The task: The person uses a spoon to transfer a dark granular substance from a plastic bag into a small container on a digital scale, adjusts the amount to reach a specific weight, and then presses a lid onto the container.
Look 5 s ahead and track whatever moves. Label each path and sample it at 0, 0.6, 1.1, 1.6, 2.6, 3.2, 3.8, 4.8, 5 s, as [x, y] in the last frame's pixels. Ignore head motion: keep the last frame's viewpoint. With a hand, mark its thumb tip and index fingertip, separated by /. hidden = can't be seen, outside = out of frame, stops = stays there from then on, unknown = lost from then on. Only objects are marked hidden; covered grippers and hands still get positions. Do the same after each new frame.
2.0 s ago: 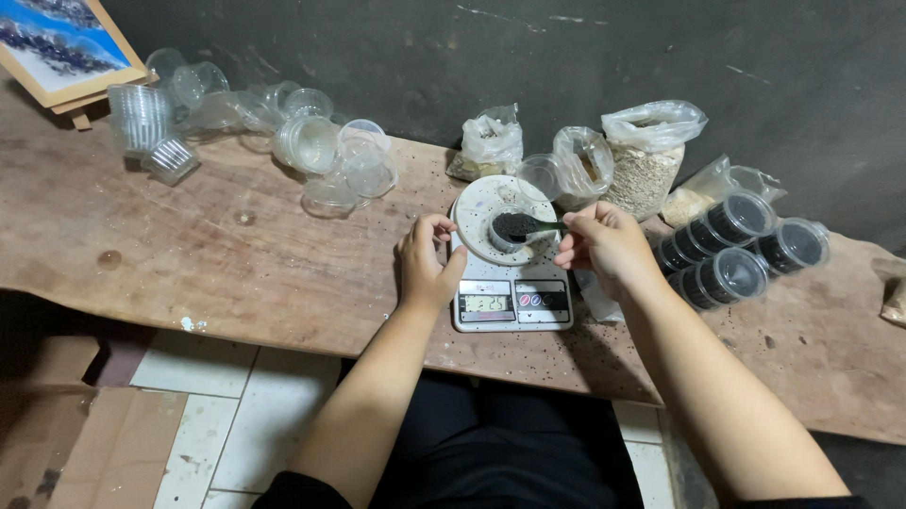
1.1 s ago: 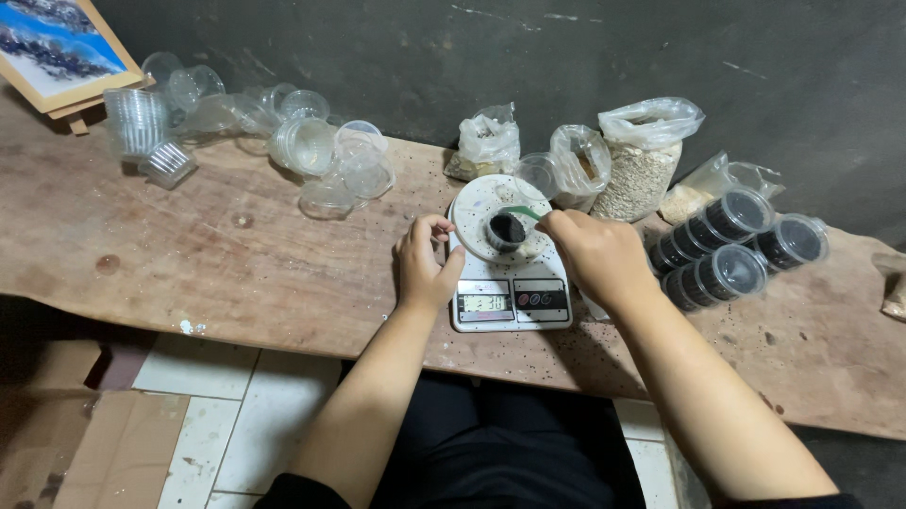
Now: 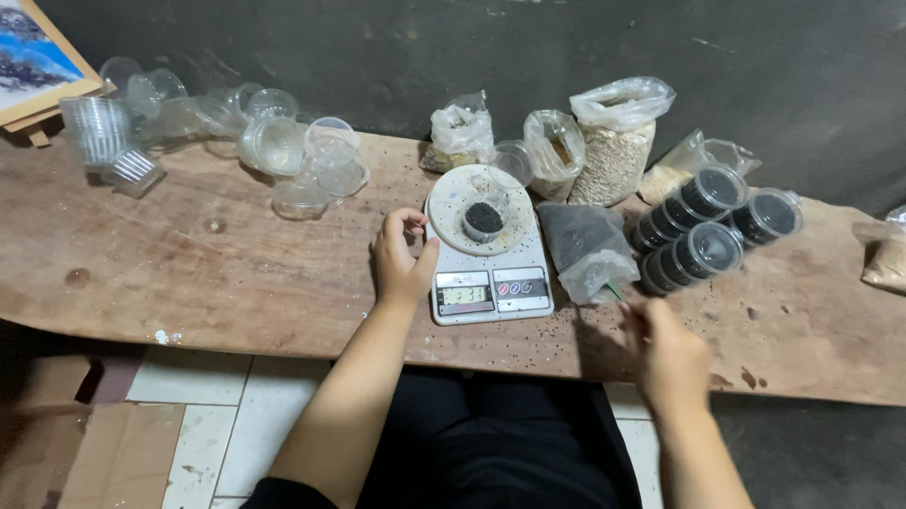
green plastic spoon: [613, 290] [615, 287] [617, 284] [607, 297] [597, 293] [608, 295] [610, 302] [649, 331] [637, 328]
right hand: [622, 314]/[630, 314] [599, 272]/[604, 271] [623, 296]/[627, 295] [610, 307]/[616, 314] [608, 294]/[605, 298] [626, 297]/[626, 308] [635, 307]/[635, 317] [689, 347]/[687, 358] [680, 342]/[676, 347]

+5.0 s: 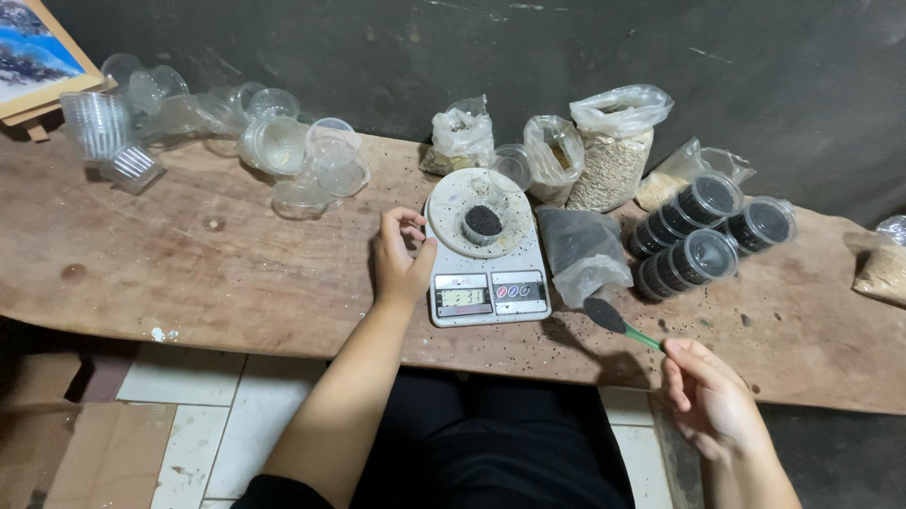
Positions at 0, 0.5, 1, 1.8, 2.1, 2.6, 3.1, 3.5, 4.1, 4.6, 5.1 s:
green plastic spoon: [630, 332] [535, 255] [511, 225] [519, 213] [533, 204] [684, 286] [615, 288] [613, 287] [611, 285] [608, 292] [604, 298]
right hand: [672, 346]/[668, 352] [570, 262]/[567, 269] [539, 223]/[537, 232] [540, 212]/[540, 219] [547, 218]/[548, 220] [722, 317]/[725, 336] [619, 304]/[623, 303] [602, 285]/[605, 289] [619, 292]/[622, 291] [602, 312]/[606, 315] [622, 303]/[621, 309]

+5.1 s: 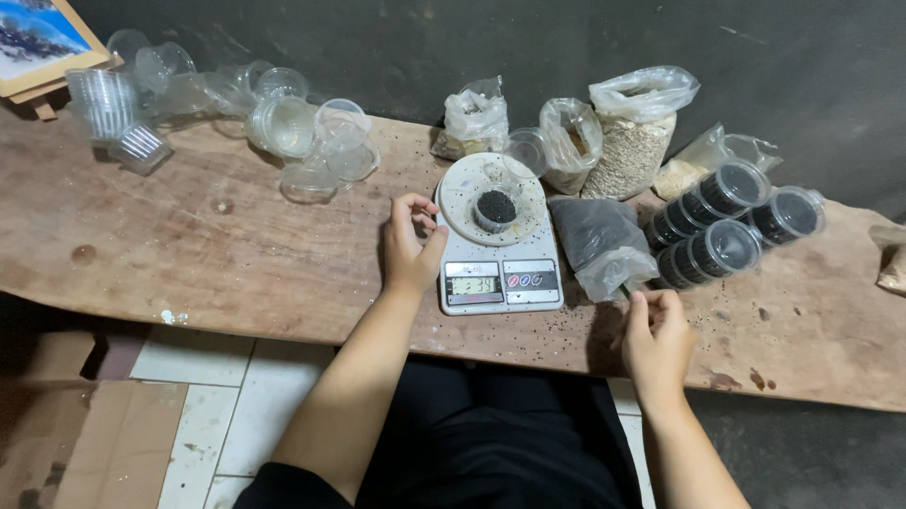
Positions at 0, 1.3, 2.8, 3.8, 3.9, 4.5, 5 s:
green plastic spoon: [623, 290] [617, 290] [631, 308] [660, 302] [651, 289] [537, 206] [527, 204]
right hand: [641, 296]/[640, 302] [640, 298]/[636, 306] [667, 323]/[667, 330] [705, 322]/[702, 330] [697, 309]/[694, 317] [572, 203]/[571, 213] [553, 193]/[555, 202]

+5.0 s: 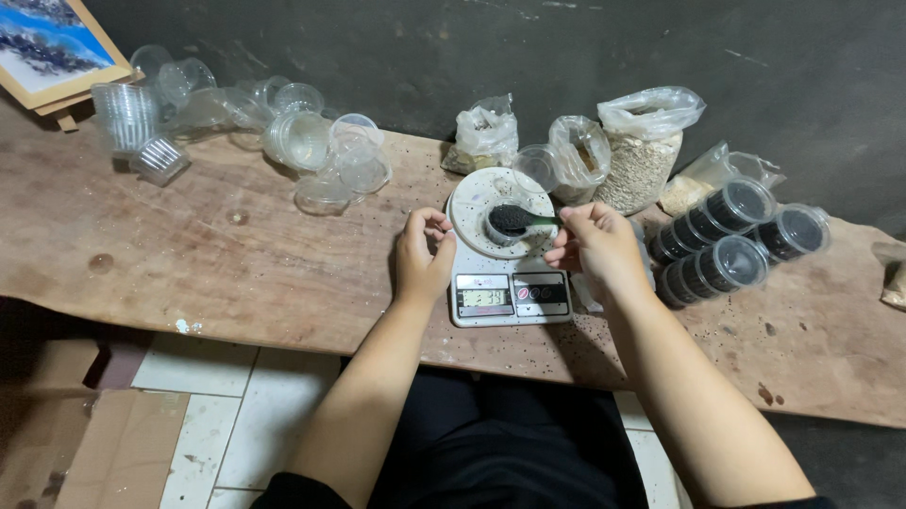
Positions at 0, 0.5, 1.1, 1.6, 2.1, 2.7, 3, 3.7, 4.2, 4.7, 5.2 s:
green plastic spoon: [537, 221] [551, 207] [653, 296] [651, 311] [617, 292] [615, 294] [622, 292] [611, 302] [626, 299] [631, 303] [635, 311]
right hand: [563, 210]/[564, 218] [572, 203]/[570, 212] [681, 333]/[677, 327] [671, 337]/[668, 334] [621, 295]/[626, 305] [617, 292]/[619, 295] [628, 290]/[632, 296] [620, 302]/[619, 310] [647, 308]/[647, 311] [658, 314]/[658, 322] [663, 322]/[663, 333]

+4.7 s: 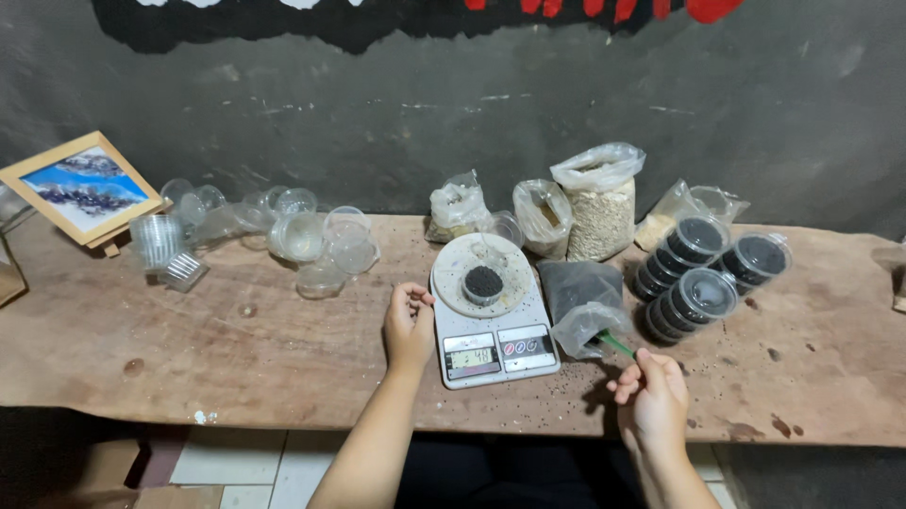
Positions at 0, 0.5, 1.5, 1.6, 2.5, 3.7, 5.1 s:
green plastic spoon: [616, 345] [620, 353] [617, 350] [617, 348] [620, 356] [596, 294] [512, 264]
right hand: [643, 353]/[645, 361] [648, 361]/[650, 372] [637, 355]/[641, 361] [643, 352]/[644, 359] [646, 358]/[649, 365] [639, 296]/[642, 306] [534, 253]/[537, 258]

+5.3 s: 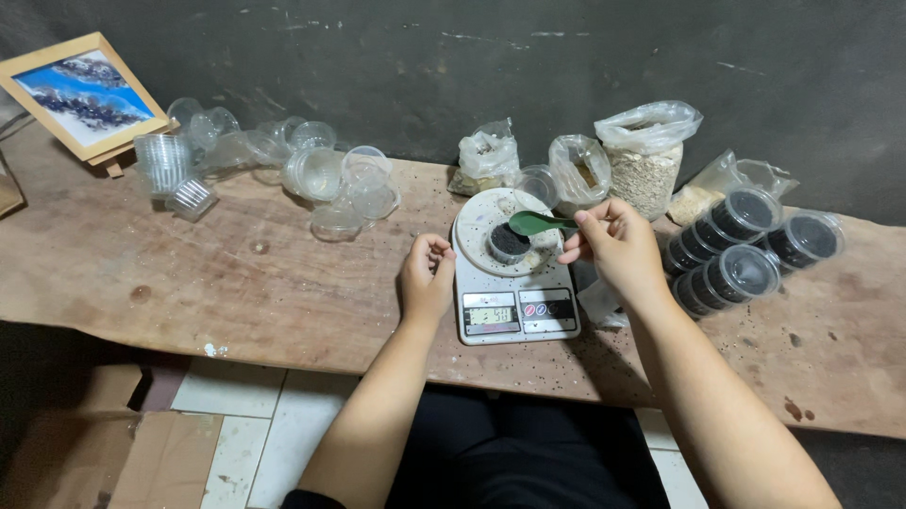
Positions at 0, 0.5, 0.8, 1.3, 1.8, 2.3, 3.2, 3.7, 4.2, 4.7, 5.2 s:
green plastic spoon: [552, 223] [552, 224] [554, 228] [539, 238] [556, 234] [668, 304] [689, 307] [553, 238] [545, 241] [556, 244] [664, 308]
right hand: [578, 213]/[578, 221] [580, 215]/[581, 221] [580, 220]/[580, 227] [566, 226]/[567, 233] [594, 226]/[597, 231] [721, 303]/[726, 317] [727, 343]/[728, 338] [565, 252]/[565, 254] [567, 243]/[563, 251] [589, 243]/[588, 249] [712, 313]/[718, 322]

